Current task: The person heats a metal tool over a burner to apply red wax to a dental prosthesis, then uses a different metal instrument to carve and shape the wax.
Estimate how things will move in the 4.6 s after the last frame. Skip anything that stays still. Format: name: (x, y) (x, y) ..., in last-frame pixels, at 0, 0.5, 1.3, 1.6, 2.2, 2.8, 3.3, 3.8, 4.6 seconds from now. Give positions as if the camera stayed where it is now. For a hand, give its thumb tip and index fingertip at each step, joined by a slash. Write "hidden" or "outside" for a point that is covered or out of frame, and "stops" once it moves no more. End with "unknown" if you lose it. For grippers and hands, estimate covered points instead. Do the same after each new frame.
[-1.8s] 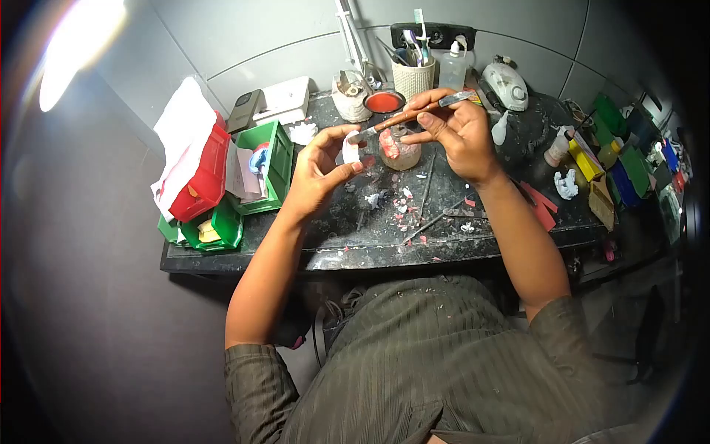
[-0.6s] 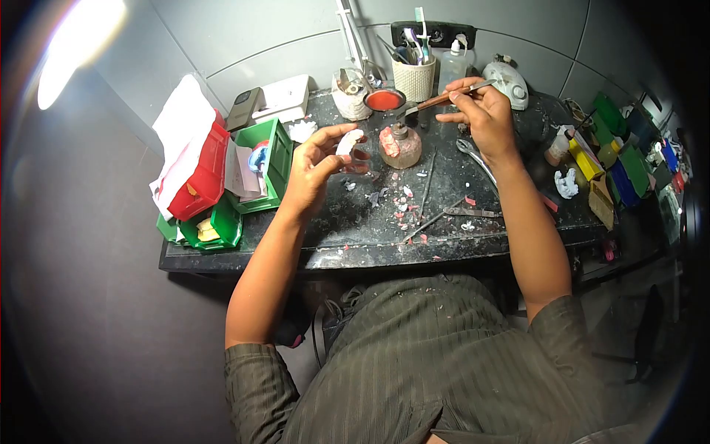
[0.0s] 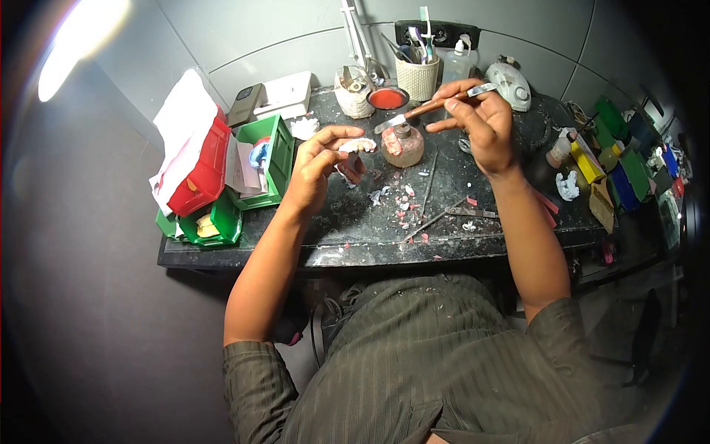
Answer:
wax knife with wooden handle: (435, 105) (422, 116) stops
right hand: (452, 100)/(442, 95) (435, 113)/(426, 106) (444, 106)/(435, 101) (431, 116)/(423, 108) (433, 110)/(428, 104) (430, 117)/(422, 109) (431, 116)/(424, 108) (430, 119)/(422, 110) (432, 113)/(424, 107)

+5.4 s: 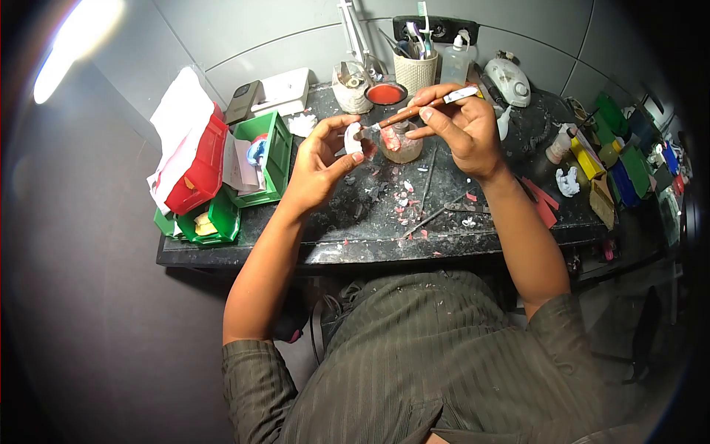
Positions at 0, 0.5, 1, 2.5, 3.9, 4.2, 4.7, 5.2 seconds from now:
wax knife with wooden handle: (415, 111) (415, 109) (415, 116) (415, 114) (424, 111) (431, 102) (441, 88) (442, 97)
left hand: (364, 157)/(358, 119) (362, 158)/(360, 122) (365, 161)/(361, 126) (367, 157)/(363, 126) (362, 147)/(370, 127) (360, 144)/(369, 125) (345, 132)/(363, 121) (344, 133)/(362, 128)
right hand: (426, 110)/(419, 102) (427, 110)/(419, 101) (427, 113)/(420, 107) (427, 111)/(418, 106) (443, 109)/(431, 102) (449, 99)/(439, 92) (449, 91)/(443, 81) (458, 95)/(448, 87)

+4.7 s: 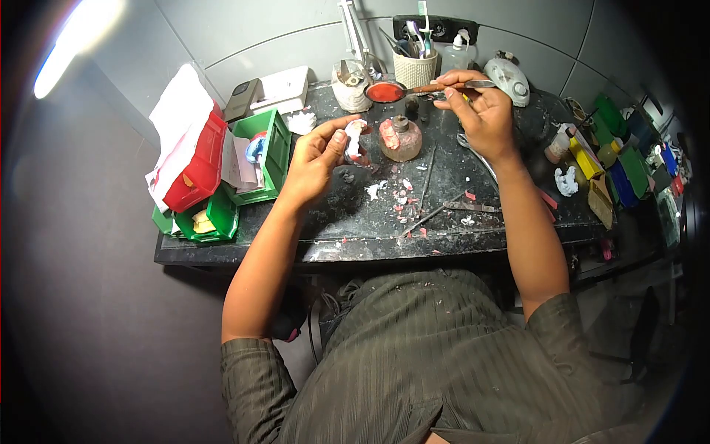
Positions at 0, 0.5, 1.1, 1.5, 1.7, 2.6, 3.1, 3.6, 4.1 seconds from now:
wax knife with wooden handle: (440, 87) (442, 96) (414, 115) (418, 116) (416, 116) (420, 108) stops
left hand: (345, 130)/(363, 119) (343, 131)/(362, 126) (349, 137)/(368, 134) (348, 136)/(367, 134) (346, 135)/(368, 133) (344, 133)/(365, 126) (345, 134)/(358, 119) stops
right hand: (449, 90)/(443, 80) (458, 94)/(448, 86) (431, 115)/(419, 106) (433, 116)/(423, 107) (433, 115)/(422, 106) (437, 107)/(424, 100) (438, 99)/(426, 96) (431, 105)/(418, 102) (431, 104)/(418, 101)

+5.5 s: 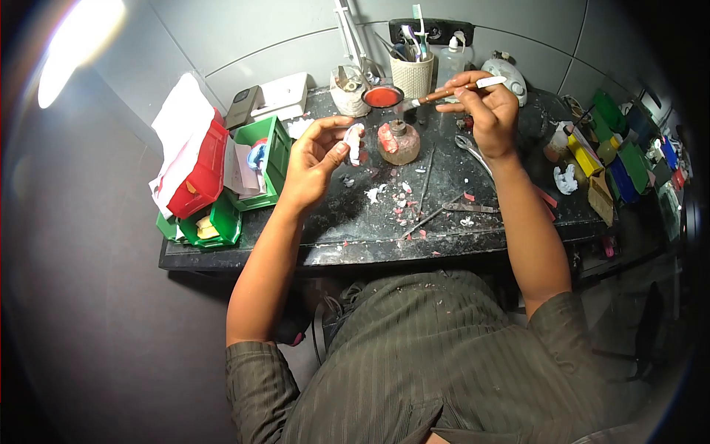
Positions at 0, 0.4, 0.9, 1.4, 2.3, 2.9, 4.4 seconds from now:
wax knife with wooden handle: (448, 92) (414, 117) (414, 117) (416, 117) (419, 111) stops
right hand: (462, 88)/(453, 83) (430, 118)/(419, 109) (431, 118)/(418, 108) (433, 116)/(422, 109) (436, 107)/(424, 102) (428, 112)/(418, 104) (424, 113)/(415, 104)

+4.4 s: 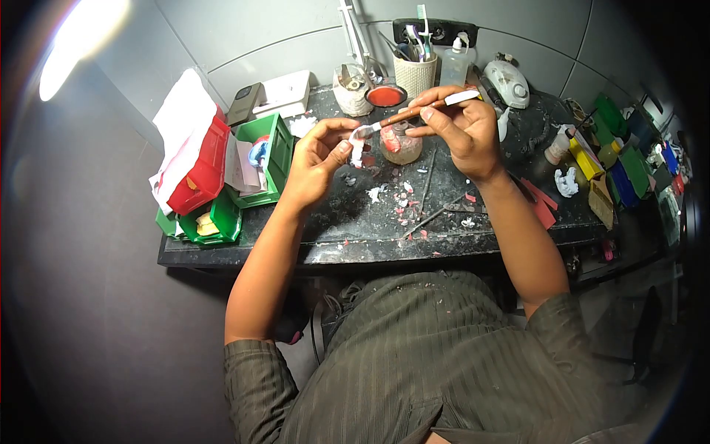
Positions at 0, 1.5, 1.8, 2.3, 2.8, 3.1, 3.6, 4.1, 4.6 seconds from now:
wax knife with wooden handle: (418, 111) (449, 97) (444, 98) (418, 107) (415, 110) (413, 112) (413, 111) (446, 104) (418, 109)
right hand: (427, 113)/(419, 104) (462, 88)/(455, 87) (460, 90)/(451, 88) (437, 103)/(421, 101) (435, 104)/(421, 103) (430, 106)/(417, 106) (432, 105)/(421, 107) (463, 93)/(455, 94) (438, 104)/(425, 101)

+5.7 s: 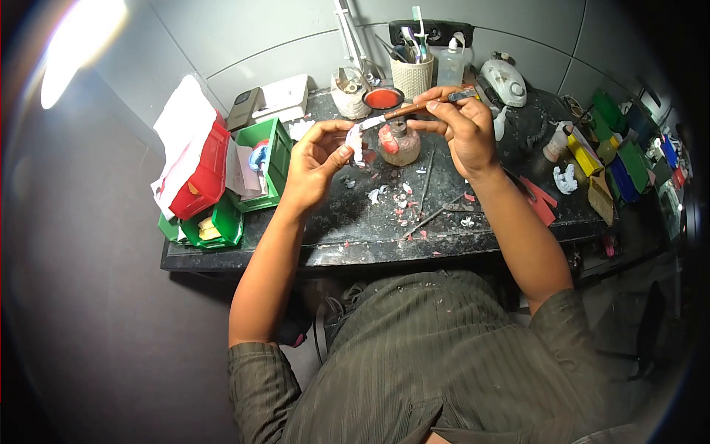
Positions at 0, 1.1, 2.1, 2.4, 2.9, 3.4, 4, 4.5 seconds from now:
wax knife with wooden handle: (416, 108) (439, 100) (416, 109) (414, 113) (413, 111) (414, 118) (413, 117) (441, 103)
right hand: (433, 104)/(421, 100) (455, 91)/(448, 91) (429, 106)/(420, 103) (429, 108)/(417, 103) (428, 107)/(417, 101) (425, 116)/(416, 110) (425, 117)/(416, 109) (452, 91)/(443, 90)

